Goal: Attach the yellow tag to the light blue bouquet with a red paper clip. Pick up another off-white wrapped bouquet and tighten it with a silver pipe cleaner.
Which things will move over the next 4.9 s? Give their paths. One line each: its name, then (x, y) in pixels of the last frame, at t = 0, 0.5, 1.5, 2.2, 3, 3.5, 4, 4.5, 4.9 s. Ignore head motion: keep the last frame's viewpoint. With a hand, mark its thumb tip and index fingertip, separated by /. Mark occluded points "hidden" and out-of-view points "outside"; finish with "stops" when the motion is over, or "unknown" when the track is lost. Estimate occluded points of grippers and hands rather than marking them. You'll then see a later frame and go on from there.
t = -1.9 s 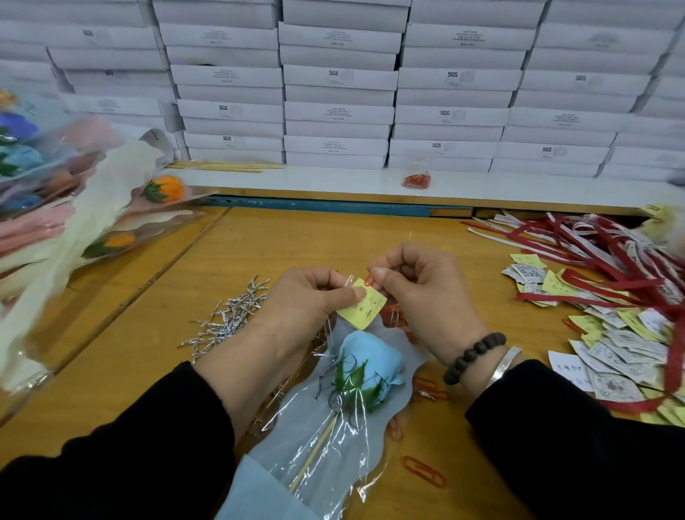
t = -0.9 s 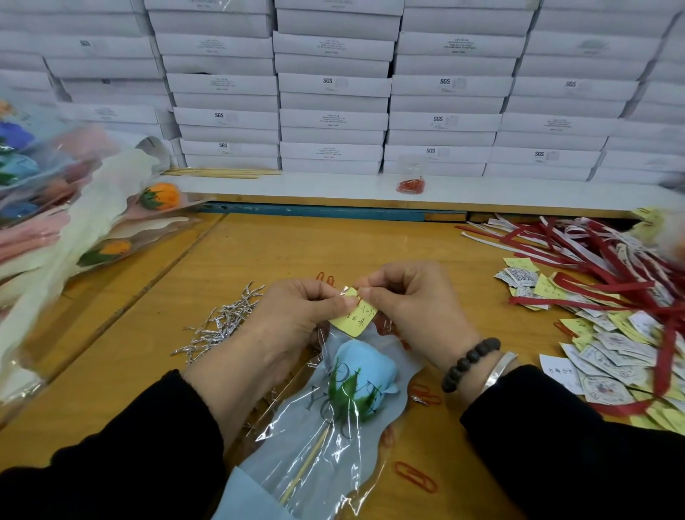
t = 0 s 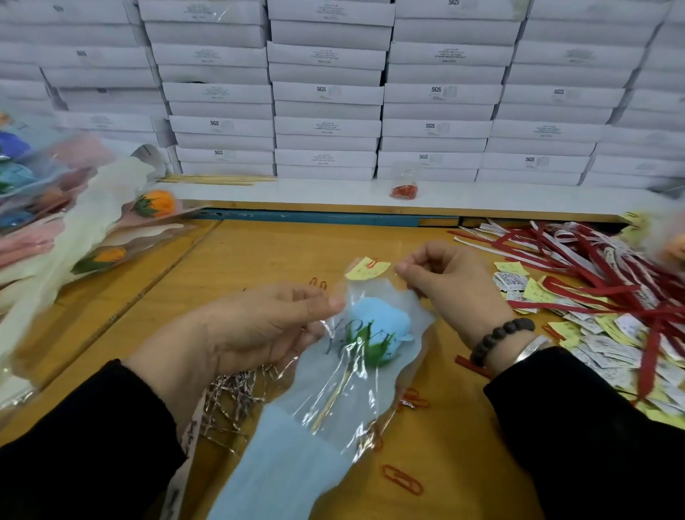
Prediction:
light blue wrapped rose bouquet: (312, 429) (274, 347) (502, 174) (558, 196) (659, 235) stops
yellow paper tag: (367, 269) (304, 207) (371, 113) (457, 155) (593, 221) stops
red paper clip: (371, 264) (305, 203) hidden hidden hidden hidden hidden hidden hidden
off-white wrapped pink rose bouquet: (59, 259) (59, 259) (59, 259) (59, 259) (59, 259) (59, 259) (161, 210) (381, 307) (366, 318)
left hand: (349, 312)/(351, 320) (299, 290)/(309, 283) (269, 239)/(269, 243) unknown
right hand: (391, 264)/(397, 272) (390, 246)/(387, 266) (560, 222)/(567, 195) unknown

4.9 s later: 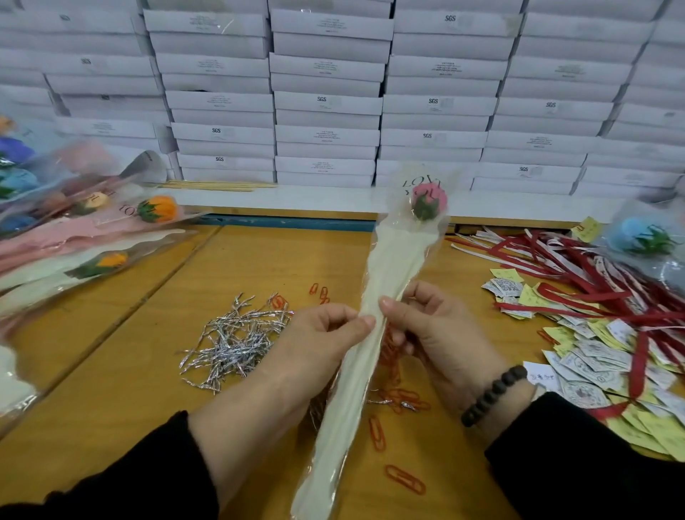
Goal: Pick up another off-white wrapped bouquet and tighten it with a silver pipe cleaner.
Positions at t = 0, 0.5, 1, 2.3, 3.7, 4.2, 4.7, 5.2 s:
off-white wrapped pink rose bouquet: (371, 322) (358, 323) (361, 331) (361, 329) (366, 326) (357, 324) (361, 327) (328, 317)
left hand: (375, 316)/(377, 335) (356, 309)/(356, 324) (357, 311)/(358, 323) (360, 313)/(365, 319) (370, 318)/(365, 320) (359, 309)/(355, 313) (364, 312)/(364, 317) (344, 302)/(337, 300)
right hand: (374, 302)/(377, 299) (360, 321)/(357, 317) (362, 315)/(372, 323) (359, 315)/(361, 311) (363, 316)/(364, 313) (359, 322)/(365, 324) (358, 322)/(372, 317) (353, 351)/(357, 347)

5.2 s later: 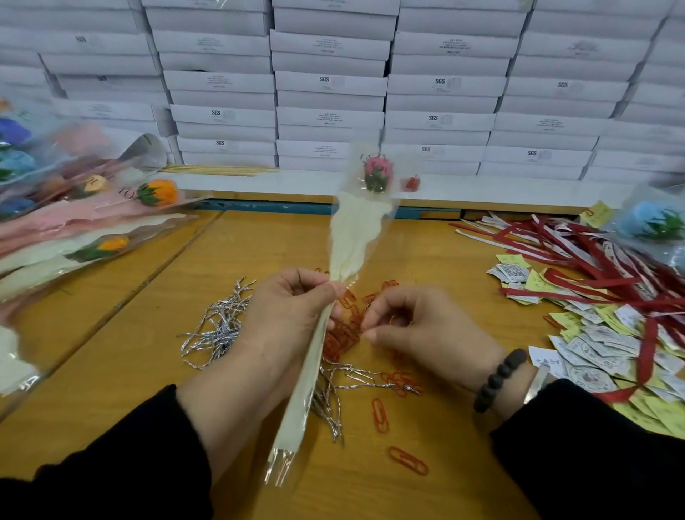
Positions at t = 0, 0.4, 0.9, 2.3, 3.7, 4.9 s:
off-white wrapped pink rose bouquet: (331, 298) (325, 297) (320, 296) (358, 300) (355, 295) (348, 301)
silver pipe cleaner tie: (355, 371) (348, 368) (392, 274) (362, 296) stops
left hand: (347, 285)/(340, 282) (339, 281)/(329, 278) (334, 279)/(328, 275) (356, 280)/(363, 281) (362, 286)/(367, 292) (363, 286)/(357, 294)
right hand: (356, 334)/(360, 330) (343, 365)/(351, 366) (390, 275)/(390, 283) (358, 306)/(366, 301) (363, 295)/(362, 293) (370, 292)/(364, 300)

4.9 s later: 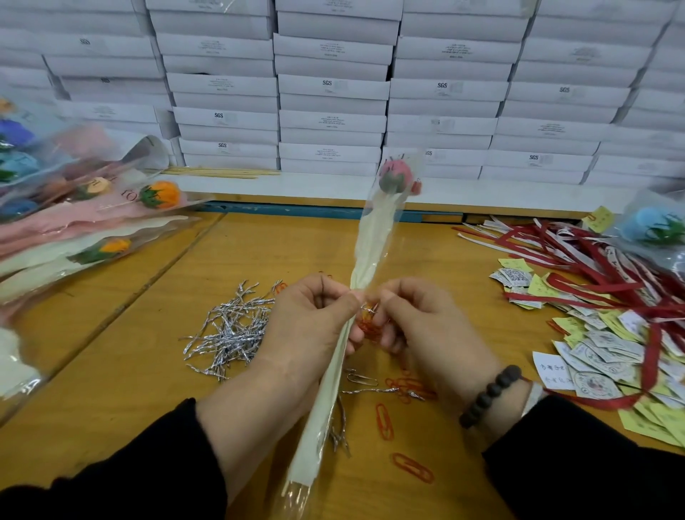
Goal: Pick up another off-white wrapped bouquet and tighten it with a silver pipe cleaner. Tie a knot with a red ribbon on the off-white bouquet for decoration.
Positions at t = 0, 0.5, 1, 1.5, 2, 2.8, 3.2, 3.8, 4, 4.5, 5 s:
off-white wrapped pink rose bouquet: (352, 306) (356, 305) (365, 304) (365, 302) (348, 316) (346, 317) (348, 317) (365, 328) (357, 314) (301, 291) (362, 312)
red satin ribbon: (637, 399) (637, 399) (637, 399) (637, 399) (637, 399) (578, 400) (579, 399) (522, 311) (523, 310) (462, 298) (404, 302)
left hand: (367, 290)/(361, 299) (369, 288)/(365, 298) (381, 293)/(374, 301) (380, 290)/(372, 301) (364, 297)/(355, 304) (361, 296)/(351, 284) (365, 299)/(370, 297) (385, 310)/(384, 300) (374, 299)/(377, 291) (312, 268)/(314, 263) (381, 299)/(375, 281)
right hand: (374, 297)/(368, 305) (360, 306)/(363, 315) (367, 305)/(374, 320) (362, 298)/(380, 315) (394, 290)/(392, 299) (491, 369)/(494, 372) (488, 374)/(493, 365) (376, 315)/(380, 316) (362, 313)/(383, 301) (498, 306)/(500, 310) (397, 307)/(400, 316)

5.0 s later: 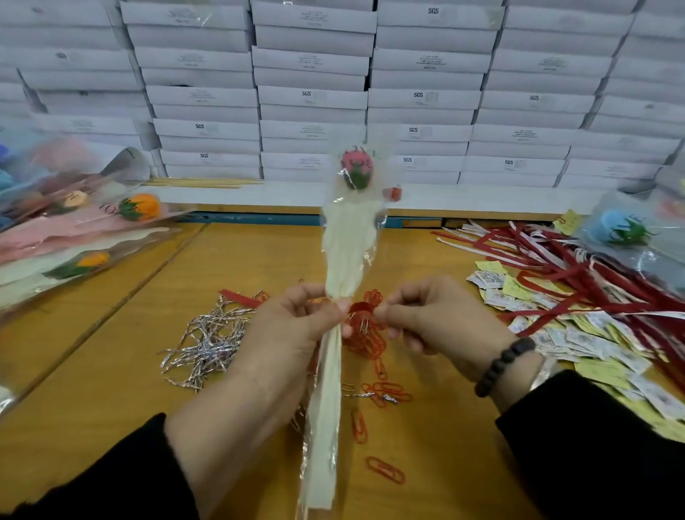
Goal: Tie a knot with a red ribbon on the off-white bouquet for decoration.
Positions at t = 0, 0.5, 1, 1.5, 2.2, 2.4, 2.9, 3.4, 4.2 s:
off-white wrapped pink rose bouquet: (336, 319) (341, 327) (337, 326) (341, 320) (340, 341) (332, 355) stops
red satin ribbon: (369, 309) (354, 319) (329, 319) (334, 307) (337, 305) (338, 325) (356, 365) (363, 354) (365, 364)
left hand: (353, 306)/(350, 288) (359, 309)/(339, 301) (323, 293)/(338, 307) (343, 304)/(349, 310) (349, 310)/(345, 309) (345, 323)/(344, 323) (347, 340)/(350, 343) (355, 339)/(360, 339) (352, 337)/(351, 268)
right hand: (371, 313)/(375, 321) (341, 322)/(346, 328) (332, 328)/(342, 328) (335, 318)/(341, 326) (337, 326)/(338, 337) (341, 340)/(337, 346) (378, 348)/(394, 350) (400, 287)/(416, 285) (386, 275)/(376, 261)

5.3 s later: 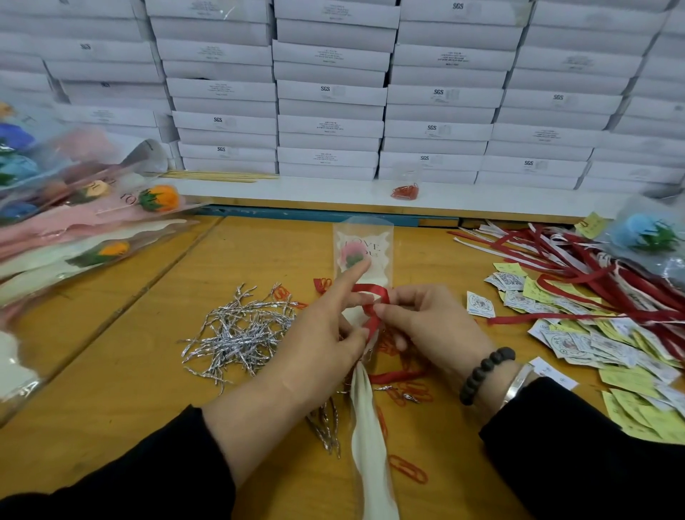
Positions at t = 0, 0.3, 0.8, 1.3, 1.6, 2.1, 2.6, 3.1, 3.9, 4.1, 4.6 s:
off-white wrapped pink rose bouquet: (360, 356) (360, 356) (360, 356) (360, 356) (360, 356) (360, 356) (360, 356) (360, 356) (357, 349) (363, 346) (354, 333)
red satin ribbon: (372, 319) (361, 319) (361, 328) (353, 328) (353, 330) (359, 331) (365, 325) (364, 340) (363, 342) (367, 343) (359, 327)
left hand: (369, 325)/(377, 249) (370, 321)/(364, 287) (371, 317)/(364, 319) (352, 298)/(349, 320) (346, 302)/(351, 329) (356, 304)/(344, 325) (332, 288)/(304, 304) (300, 311)/(269, 316) (356, 325)/(359, 321) (356, 324)/(356, 326) (327, 302)/(326, 309)
right hand: (371, 306)/(364, 315) (360, 306)/(365, 309) (358, 298)/(365, 323) (358, 310)/(352, 302) (362, 305)/(343, 268) (365, 308)/(380, 333) (394, 307)/(421, 329) (421, 343)/(438, 334) (365, 338)/(369, 345) (371, 340)/(379, 345) (374, 315)/(377, 325)

